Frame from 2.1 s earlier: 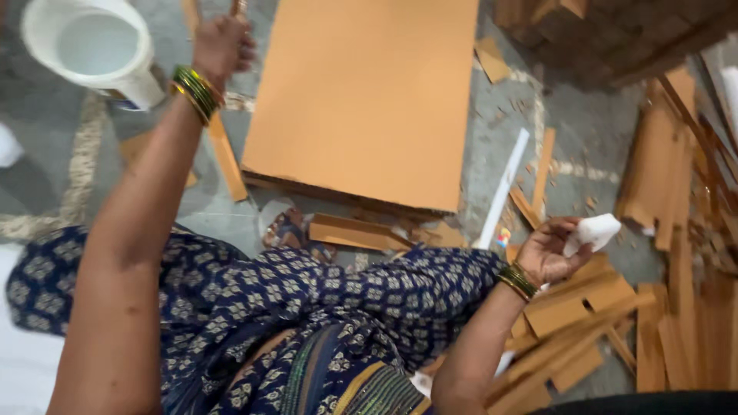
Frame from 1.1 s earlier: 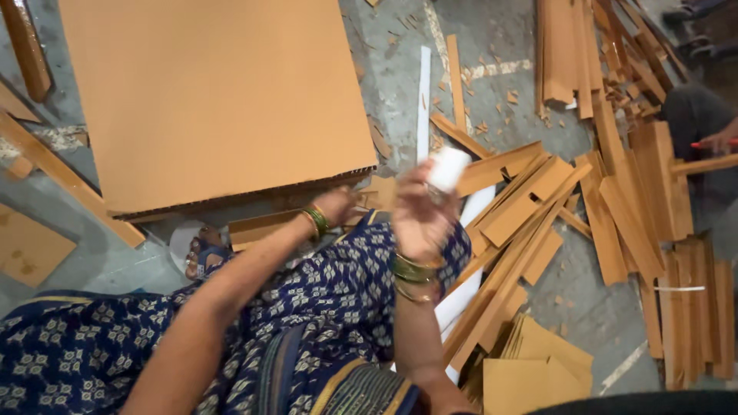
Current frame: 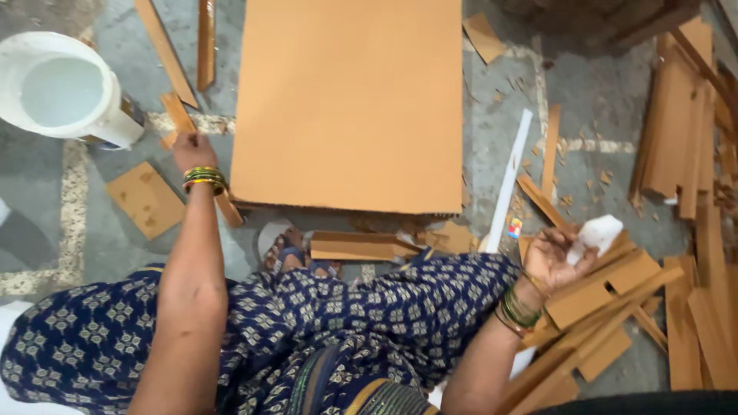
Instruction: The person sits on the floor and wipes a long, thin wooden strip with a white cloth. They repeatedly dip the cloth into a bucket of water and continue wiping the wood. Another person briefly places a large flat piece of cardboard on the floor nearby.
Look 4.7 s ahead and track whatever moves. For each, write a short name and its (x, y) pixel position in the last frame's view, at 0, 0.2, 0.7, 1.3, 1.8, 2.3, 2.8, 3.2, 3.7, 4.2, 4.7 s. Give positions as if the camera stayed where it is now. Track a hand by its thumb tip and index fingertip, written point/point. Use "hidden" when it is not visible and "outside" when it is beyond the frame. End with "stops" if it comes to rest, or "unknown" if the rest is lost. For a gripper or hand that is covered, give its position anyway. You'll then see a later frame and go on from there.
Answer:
white foam wiping piece: (596, 236) (602, 255) (642, 356) (459, 204) (321, 47) (250, 37) outside (298, 154) (309, 148) (275, 58) (49, 40)
long brown angled strip: hidden hidden hidden hidden hidden (596, 363) (533, 109) (365, 42) (333, 51) (306, 53) (261, 38)
left hand: (200, 130)/(197, 133) (205, 118)/(202, 119) (254, 74)/(256, 69) (450, 219)/(458, 195) (290, 76)/(281, 73) (226, 49)/(233, 75) (163, 13)/(170, 41) (270, 143)/(277, 150) (280, 145)/(289, 143) (265, 180)/(250, 157) (224, 181)/(211, 155)
right hand: (599, 252)/(588, 234) (603, 265)/(590, 251) (642, 362)/(632, 338) (461, 225)/(445, 205) (586, 368)/(586, 356) (613, 411)/(603, 376) (458, 164)/(433, 156) (329, 134)/(329, 134) (305, 174)/(320, 142) (293, 74)/(285, 70) (63, 65)/(59, 31)

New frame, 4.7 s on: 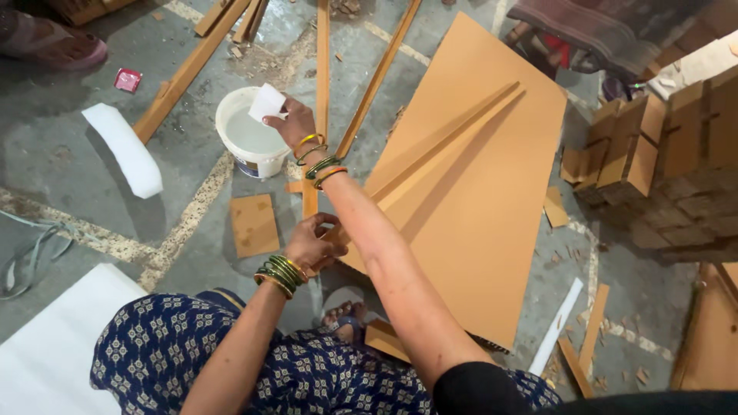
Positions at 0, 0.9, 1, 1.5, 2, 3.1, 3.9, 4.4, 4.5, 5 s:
white foam wiping piece: (268, 104) (306, 104) (306, 105) (308, 54) (320, 157) (245, 210) (259, 197) (277, 198) (285, 193) (289, 194)
long brown angled strip: (424, 158) (414, 148) (409, 153) (382, 157) (335, 169) (368, 166) (385, 181) (384, 179) (386, 177) (384, 183)
left hand: (343, 251)/(339, 225) (319, 210)/(315, 206) (309, 202)/(305, 201) (241, 190)/(246, 199) (125, 200)/(152, 190) (158, 220)/(215, 162) (166, 234)/(237, 170) (206, 217)/(238, 172) (221, 214)/(238, 173) (187, 234)/(228, 177)
right hand: (266, 121)/(277, 100) (308, 113)/(309, 112) (311, 110)/(304, 112) (324, 86)/(295, 65) (335, 169)/(323, 140) (243, 227)/(241, 205) (261, 221)/(267, 197) (275, 218)/(288, 200) (278, 213)/(293, 197) (282, 220)/(298, 182)

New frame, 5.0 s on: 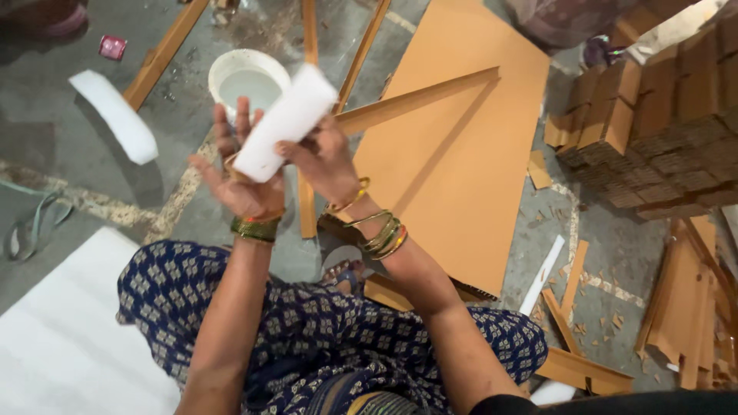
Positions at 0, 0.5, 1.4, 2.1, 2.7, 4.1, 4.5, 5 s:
white foam wiping piece: (286, 122) (303, 167) (296, 148) (296, 153) (248, 158) (240, 73) (249, 89) (287, 59)
long brown angled strip: (371, 115) (360, 117) (346, 120) (339, 123) (318, 119) (308, 119) (314, 123) (321, 131)
left hand: (193, 161)/(228, 111) (197, 148)/(241, 101) (196, 151)/(240, 120) (174, 172)/(223, 148) (137, 199)/(175, 127) (121, 166)/(160, 147) (146, 159)/(177, 158) (165, 157)/(191, 165)
right hand: (282, 145)/(293, 113) (297, 176)/(303, 152) (284, 167)/(295, 143) (282, 164)/(291, 146) (238, 167)/(228, 137) (259, 82)/(251, 59) (261, 93)/(254, 66) (286, 58)/(280, 61)

